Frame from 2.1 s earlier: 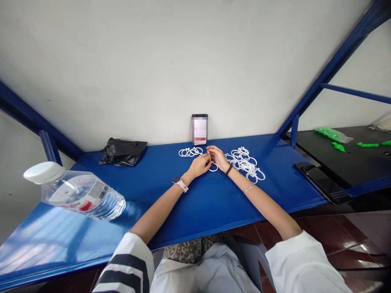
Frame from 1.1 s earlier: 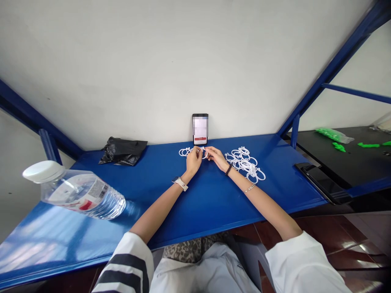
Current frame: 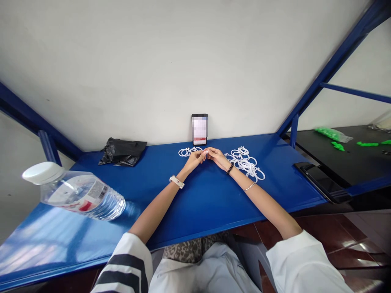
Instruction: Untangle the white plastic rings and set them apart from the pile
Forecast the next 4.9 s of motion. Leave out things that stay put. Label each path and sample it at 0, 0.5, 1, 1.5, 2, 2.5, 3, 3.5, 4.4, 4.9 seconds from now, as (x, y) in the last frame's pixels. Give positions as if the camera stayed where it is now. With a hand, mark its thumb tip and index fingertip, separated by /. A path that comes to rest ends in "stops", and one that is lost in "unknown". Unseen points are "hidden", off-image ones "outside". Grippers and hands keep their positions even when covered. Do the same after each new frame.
left hand: (208, 152)/(205, 159) (206, 152)/(204, 160) (207, 153)/(203, 160) (206, 152)/(204, 158) (205, 149)/(204, 153) (213, 158)/(209, 150) (213, 158)/(209, 155) (214, 158)/(208, 157) (212, 157)/(207, 151) (203, 148)/(206, 157)

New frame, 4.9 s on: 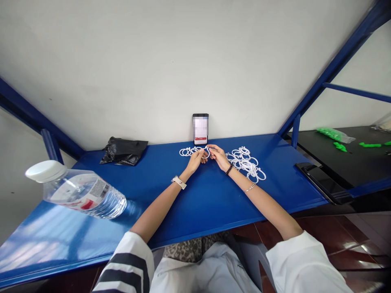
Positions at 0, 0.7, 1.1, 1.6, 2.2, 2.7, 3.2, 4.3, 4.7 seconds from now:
left hand: (204, 148)/(207, 157) (212, 154)/(209, 152) (212, 154)/(210, 152) (209, 150)/(209, 155) (204, 147)/(209, 158) (203, 146)/(208, 157) (203, 147)/(208, 158) (211, 155)/(208, 151) (212, 155)/(209, 152)

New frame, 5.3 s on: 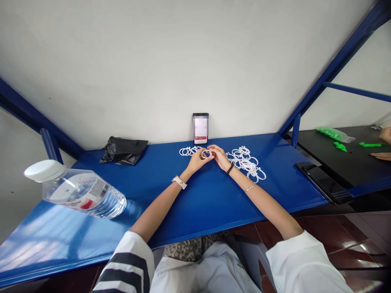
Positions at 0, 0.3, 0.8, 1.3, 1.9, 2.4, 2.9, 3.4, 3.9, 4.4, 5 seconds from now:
left hand: (214, 157)/(209, 154) (212, 155)/(209, 153) (211, 153)/(209, 152) (213, 156)/(209, 153) (213, 156)/(208, 154) (213, 155)/(209, 153) (202, 146)/(208, 159) (199, 144)/(207, 158) (209, 150)/(207, 154) (204, 146)/(206, 155) (206, 148)/(207, 157)

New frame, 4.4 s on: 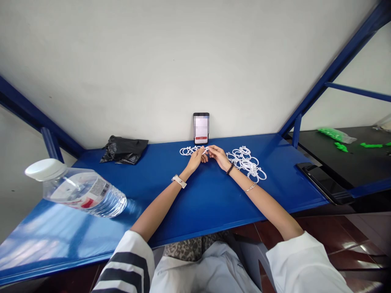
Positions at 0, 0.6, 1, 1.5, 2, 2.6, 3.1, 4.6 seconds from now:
left hand: (204, 145)/(207, 155) (207, 147)/(207, 157) (208, 148)/(207, 155) (211, 151)/(207, 152) (205, 147)/(206, 155) (209, 153)/(204, 164) (208, 149)/(208, 157) (209, 148)/(207, 154)
right hand: (209, 148)/(207, 149) (209, 146)/(209, 154) (211, 145)/(211, 153) (211, 145)/(210, 152) (209, 149)/(209, 153) (210, 154)/(213, 158) (207, 151)/(206, 152) (210, 147)/(211, 150)

